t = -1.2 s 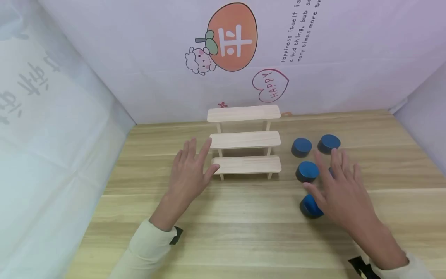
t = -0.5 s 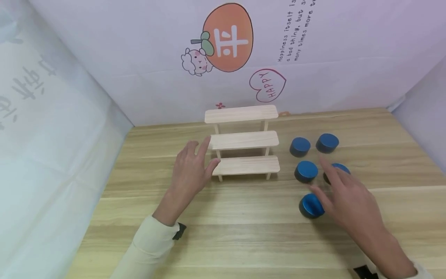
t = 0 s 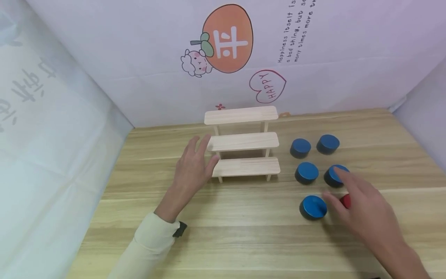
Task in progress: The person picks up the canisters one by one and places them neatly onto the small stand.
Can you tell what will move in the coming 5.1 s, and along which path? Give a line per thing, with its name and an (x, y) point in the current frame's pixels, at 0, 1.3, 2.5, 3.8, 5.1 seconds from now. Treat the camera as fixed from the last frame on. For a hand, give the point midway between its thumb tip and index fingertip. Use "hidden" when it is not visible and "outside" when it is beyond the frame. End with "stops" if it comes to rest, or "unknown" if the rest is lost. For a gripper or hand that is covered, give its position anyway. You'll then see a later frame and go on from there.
left hand: (218, 146) (213, 124) (213, 116) stops
right hand: (333, 184) (348, 203) (358, 209) (362, 207) (362, 203)

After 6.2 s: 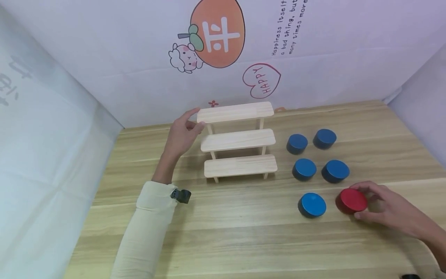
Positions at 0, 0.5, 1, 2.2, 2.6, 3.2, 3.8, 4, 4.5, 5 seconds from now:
red round canister: (352, 201) (354, 194) (354, 188) (333, 177) (324, 172) (310, 168) (295, 163) (287, 160) (279, 157) (268, 149)
right hand: (355, 201) (358, 193) (357, 186) (335, 177) (329, 171) (314, 167) (300, 162) (293, 161) (283, 156) (272, 148)

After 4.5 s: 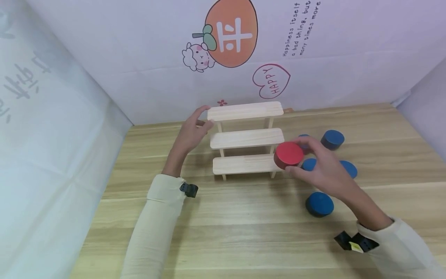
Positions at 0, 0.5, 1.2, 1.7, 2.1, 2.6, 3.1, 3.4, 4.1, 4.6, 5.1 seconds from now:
red round canister: (289, 156) (278, 148) (264, 143) (255, 136) (253, 126) (244, 119) (239, 111) (233, 106) (225, 105) stops
right hand: (292, 155) (282, 146) (269, 141) (260, 135) (257, 125) (248, 118) (242, 109) (237, 104) (229, 103) (229, 104) (232, 101)

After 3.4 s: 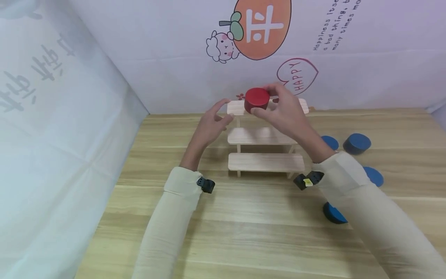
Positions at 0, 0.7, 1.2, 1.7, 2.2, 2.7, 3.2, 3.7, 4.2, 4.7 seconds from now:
red round canister: (256, 101) (247, 100) stops
right hand: (261, 99) (252, 98) (252, 99) (256, 96) (277, 98) (292, 111) (311, 123) (329, 142) (345, 150) (349, 161)

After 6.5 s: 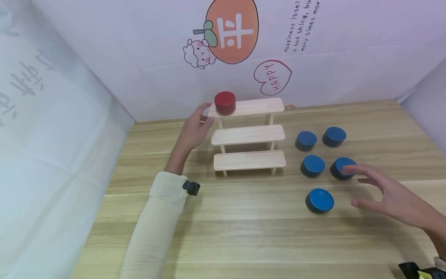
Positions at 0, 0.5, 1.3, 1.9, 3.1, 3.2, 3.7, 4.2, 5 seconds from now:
blue round canister: (320, 201) (320, 201) (320, 201) (319, 201) (299, 194) (295, 193) (284, 189) (282, 171) (278, 149)
right hand: (350, 184) (351, 191) (335, 199) (322, 199) (301, 192) (298, 192) (286, 186) (286, 169) (281, 145)

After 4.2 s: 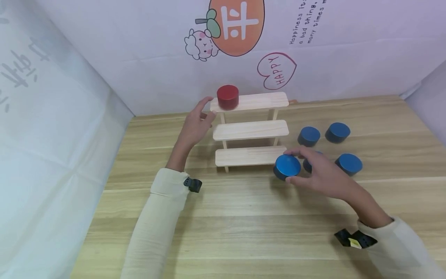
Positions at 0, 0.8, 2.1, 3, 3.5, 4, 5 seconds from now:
blue round canister: (286, 168) (283, 145) (280, 103) (271, 93) stops
right hand: (290, 166) (286, 141) (282, 99) (274, 85) (272, 87) (272, 87) (293, 101)

